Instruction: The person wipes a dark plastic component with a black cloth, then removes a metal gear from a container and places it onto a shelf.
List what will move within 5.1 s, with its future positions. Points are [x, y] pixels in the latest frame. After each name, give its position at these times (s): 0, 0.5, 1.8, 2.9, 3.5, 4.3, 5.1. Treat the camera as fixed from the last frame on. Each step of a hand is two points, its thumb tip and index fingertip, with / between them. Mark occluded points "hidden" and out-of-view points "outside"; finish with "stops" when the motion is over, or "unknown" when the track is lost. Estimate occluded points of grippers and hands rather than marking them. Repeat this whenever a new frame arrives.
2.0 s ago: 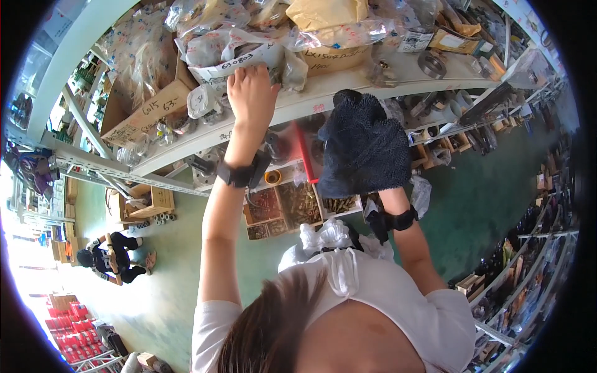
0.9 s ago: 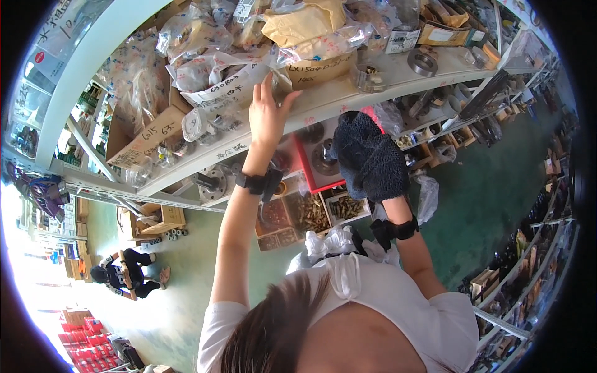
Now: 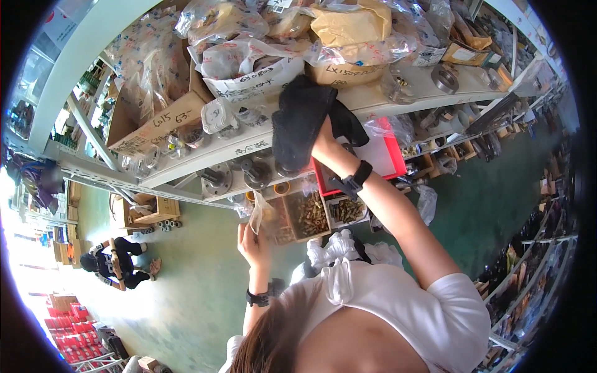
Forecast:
black cloth: [306, 119] [331, 122] [303, 114] [307, 118] [306, 118] [312, 115] [370, 127]
small plastic bag with metal part: [262, 214] [268, 211] [268, 191] [281, 190] [278, 190] [278, 177] [301, 81]
left hand: [256, 226]/[257, 222] [259, 226]/[261, 220] [260, 206]/[259, 194] [274, 203]/[276, 193] [273, 207]/[272, 192] [264, 191]/[266, 178] [294, 90]/[286, 75]
right hand: [290, 116]/[293, 112] [323, 124]/[322, 116] [291, 117]/[291, 110] [293, 129]/[295, 126] [292, 127]/[298, 119] [297, 123]/[302, 119] [355, 122]/[359, 116]

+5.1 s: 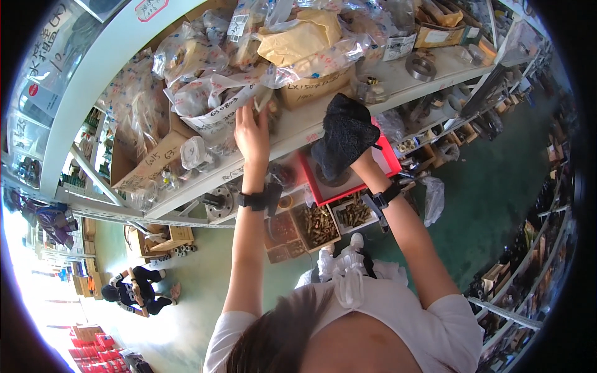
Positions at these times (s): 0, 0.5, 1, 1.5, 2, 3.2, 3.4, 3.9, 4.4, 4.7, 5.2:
black cloth: [345, 133] [336, 128] [339, 127] [313, 129] [321, 138] [400, 105] [393, 103] [383, 113] [372, 116] [361, 117] [377, 112]
clear plastic container of brass fittings: [370, 90] [370, 90] [370, 90] [370, 90] [370, 90] [332, 150] [306, 185] [322, 188] [327, 191] [343, 188] [343, 190]
left hand: [264, 113]/[254, 100] [263, 113]/[240, 102] [279, 136]/[264, 124] [305, 183]/[300, 170] [285, 200]/[282, 188] [319, 184]/[316, 179] [305, 216]/[304, 210] [325, 214]/[321, 211] [328, 218]/[324, 213] [342, 214]/[337, 210] [340, 219]/[337, 214]
right hand: [330, 132]/[332, 125] [318, 133]/[316, 124] [323, 121]/[329, 115] [294, 137]/[294, 127] [306, 137]/[308, 125] [385, 101]/[384, 92] [368, 106]/[363, 99] [375, 107]/[375, 95] [363, 117]/[359, 104] [354, 121]/[349, 108] [363, 115]/[357, 106]

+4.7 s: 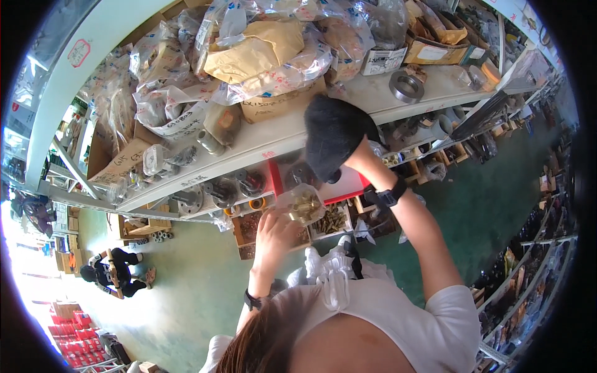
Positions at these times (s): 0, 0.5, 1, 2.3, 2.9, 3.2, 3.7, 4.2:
black cloth: [334, 132] [352, 130] [306, 136] [329, 141] [357, 109] [341, 124] [344, 124] [348, 124]
clear plastic container of brass fittings: [303, 205] [303, 206] [304, 201] [255, 195] [287, 124] [296, 126] [303, 126] [302, 126]
left hand: [299, 230]/[295, 226] [297, 235]/[294, 230] [300, 228]/[295, 225] [251, 220]/[250, 217] [269, 146]/[271, 138] [281, 146]/[285, 127] [293, 142]/[279, 115] [303, 151]/[258, 120]
right hand: [326, 136]/[323, 121] [335, 132]/[330, 121] [279, 144]/[272, 141] [318, 134]/[318, 125] [341, 107]/[343, 104] [331, 122]/[330, 119] [336, 113]/[325, 105] [354, 112]/[338, 100]

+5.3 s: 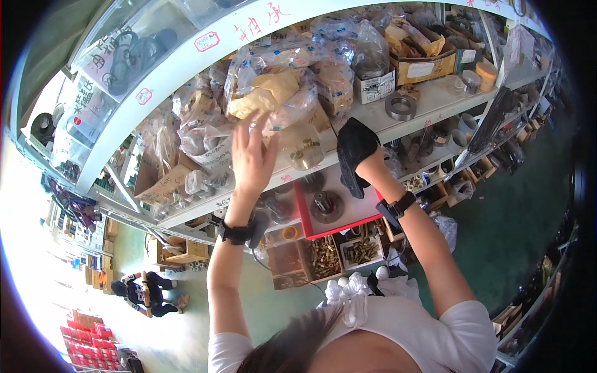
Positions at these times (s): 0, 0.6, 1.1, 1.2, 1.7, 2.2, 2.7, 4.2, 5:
black cloth: [355, 149] [356, 150] [349, 138] [350, 140] [350, 143] [349, 140] [367, 126] [370, 142] [383, 133]
left hand: [277, 138]/[268, 112] [374, 217]/[366, 182] [363, 198]/[354, 172] [363, 199]/[354, 172] [372, 209]/[361, 180] [363, 193]/[347, 168] [373, 161]/[356, 133] [360, 144]/[356, 129] [379, 141]/[369, 127]
right hand: [344, 144]/[339, 133] [351, 143]/[344, 131] [338, 139]/[338, 128] [341, 140]/[339, 130] [342, 141]/[342, 135] [341, 141]/[344, 128] [358, 127]/[362, 122] [366, 128]/[363, 121] [392, 121]/[386, 98]

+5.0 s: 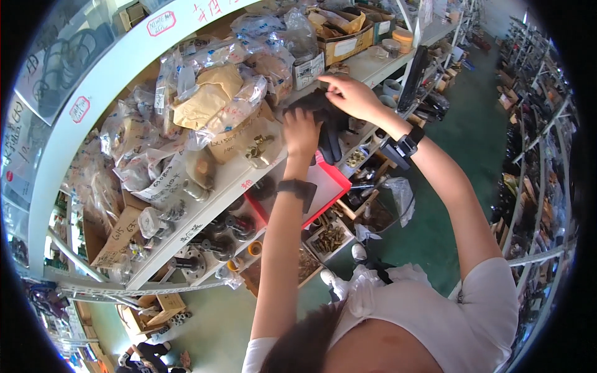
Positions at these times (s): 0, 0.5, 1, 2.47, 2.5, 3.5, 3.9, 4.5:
black cloth: [319, 117] [320, 118] [313, 125] [341, 106] [343, 105] [341, 106] [331, 121] [322, 119]
metal bearing ring: [334, 85] [334, 85] [326, 88] hidden hidden [361, 68] [368, 67] [368, 67]
left hand: [318, 125]/[304, 116] [313, 125]/[302, 119] [300, 139]/[294, 129] [331, 104]/[322, 99] [328, 108]/[318, 102] [334, 96]/[321, 90] [327, 128]/[314, 113] [312, 109]/[305, 105]
right hand: [329, 100]/[318, 81] [352, 105]/[344, 90] [328, 105]/[328, 97] unknown

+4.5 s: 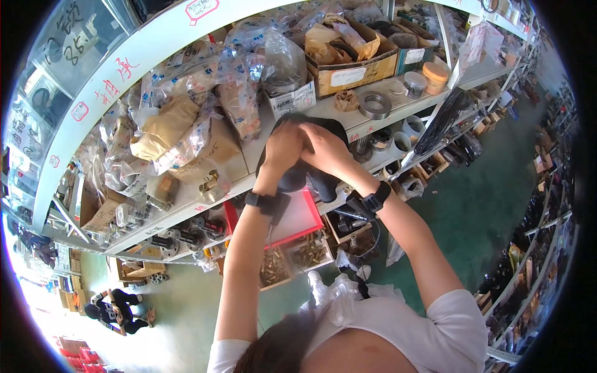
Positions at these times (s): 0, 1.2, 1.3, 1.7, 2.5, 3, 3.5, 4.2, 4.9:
black cloth: [308, 152] [291, 163] [286, 169] [302, 156] [325, 158] [327, 146] [290, 159] [307, 162] [341, 146]
left hand: [301, 137]/[298, 129] [282, 158]/[279, 145] [278, 156]/[274, 145] [297, 138]/[298, 125] [324, 137]/[327, 126] [321, 130]/[320, 123] [283, 138]/[274, 128] [311, 156]/[308, 144] [340, 137]/[338, 129]
right hand: [304, 150]/[303, 126] [305, 171]/[289, 154] [299, 170]/[284, 152] [319, 154]/[307, 135] [347, 158]/[334, 138] [344, 140]/[328, 125] [296, 146]/[284, 135] [324, 168]/[318, 153] [380, 119]/[384, 110]

